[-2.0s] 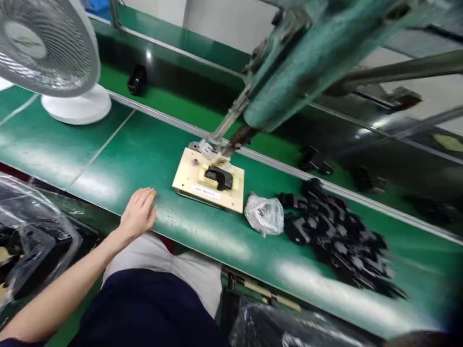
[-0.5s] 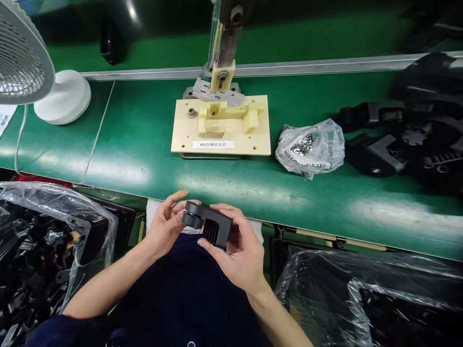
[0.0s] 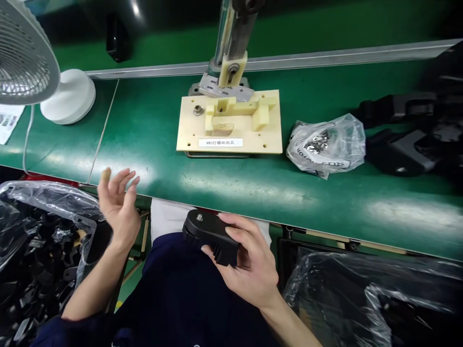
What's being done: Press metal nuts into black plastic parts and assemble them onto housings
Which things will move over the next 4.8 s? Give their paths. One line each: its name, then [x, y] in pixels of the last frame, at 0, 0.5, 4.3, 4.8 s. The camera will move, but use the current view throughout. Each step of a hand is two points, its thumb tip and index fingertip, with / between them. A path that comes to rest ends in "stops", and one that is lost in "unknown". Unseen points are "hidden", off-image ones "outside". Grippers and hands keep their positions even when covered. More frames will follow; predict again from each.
black plastic clamp body: hidden hidden [134, 190] [176, 217]
black knob screw: hidden hidden [271, 225] [205, 231]
left hand: [146, 189]/[120, 168] [164, 199]/[160, 167] [118, 180]/[144, 157] [153, 204]/[163, 173]
right hand: [206, 240]/[222, 223] [209, 243]/[224, 217] [286, 227]/[268, 203] [216, 239]/[211, 219]

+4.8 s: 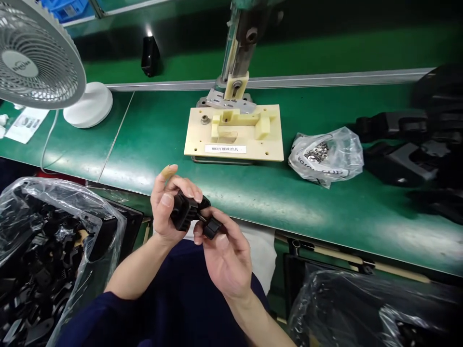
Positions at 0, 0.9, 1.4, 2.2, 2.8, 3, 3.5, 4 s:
black plastic clamp body: [185, 209] [187, 219] [324, 149] [236, 128] stops
black knob screw: [211, 227] [207, 216] [217, 179] [228, 131] stops
small metal nut: hidden hidden hidden hidden hidden hidden [367, 158] [300, 198]
left hand: [166, 193]/[176, 168] [178, 197]/[175, 166] [213, 241]/[220, 227] [204, 168]/[212, 153] [202, 173]/[211, 160] [203, 174]/[211, 161] [203, 175]/[211, 162] [230, 197]/[228, 190]
right hand: [221, 232]/[217, 214] [208, 220]/[213, 200] [341, 150]/[341, 126] [276, 128]/[278, 121] [344, 154]/[341, 157] [355, 154]/[361, 154] [369, 155]/[364, 156] [308, 202]/[289, 199]

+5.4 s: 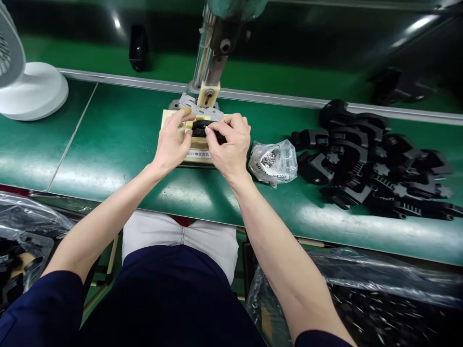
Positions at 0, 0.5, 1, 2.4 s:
left hand: [192, 127]/[192, 108] [198, 113]/[193, 92] [203, 109]/[193, 83] [206, 104]/[199, 73]
right hand: [204, 123]/[204, 127] [202, 107]/[203, 114] [206, 107]/[204, 115] [209, 105]/[209, 119]

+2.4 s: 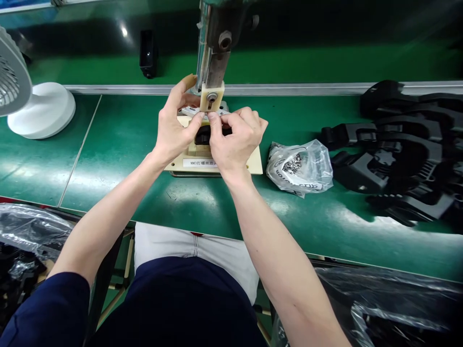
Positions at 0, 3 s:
left hand: [206, 110]/[196, 77] [138, 191]/[137, 180]
right hand: [210, 111]/[213, 124] [248, 131]/[246, 104]

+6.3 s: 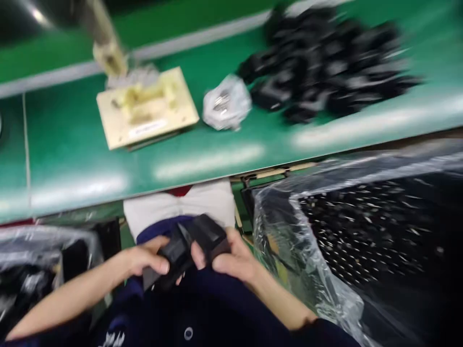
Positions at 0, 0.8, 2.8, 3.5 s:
black plastic clamp body: [208, 237] [157, 262] [152, 256] [141, 274]
black plastic housing: [166, 260] [114, 269] hidden [123, 248]
left hand: [174, 272]/[184, 266] [136, 274]/[135, 251] unknown
right hand: [215, 274]/[200, 263] [168, 259]/[167, 257] [159, 262]/[166, 262] [140, 275]/[151, 272]

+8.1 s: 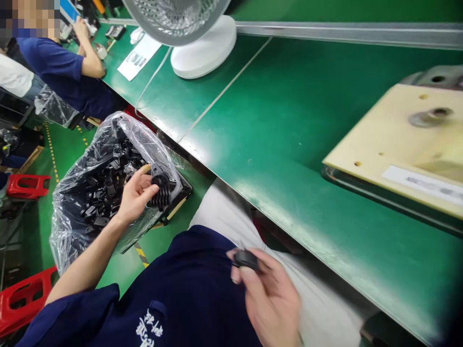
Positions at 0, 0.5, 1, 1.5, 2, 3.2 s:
black plastic clamp body: [160, 189] [253, 281] [298, 307] outside outside outside
black knob screw: [245, 260] [274, 312] [309, 330] outside outside outside
left hand: [156, 185]/[149, 168] [249, 277]/[270, 250] [261, 299]/[302, 286] [304, 247]/[359, 242] [329, 239]/[358, 234] unknown
right hand: [242, 269]/[238, 246] [272, 317]/[268, 289] [307, 333]/[322, 301] outside unknown

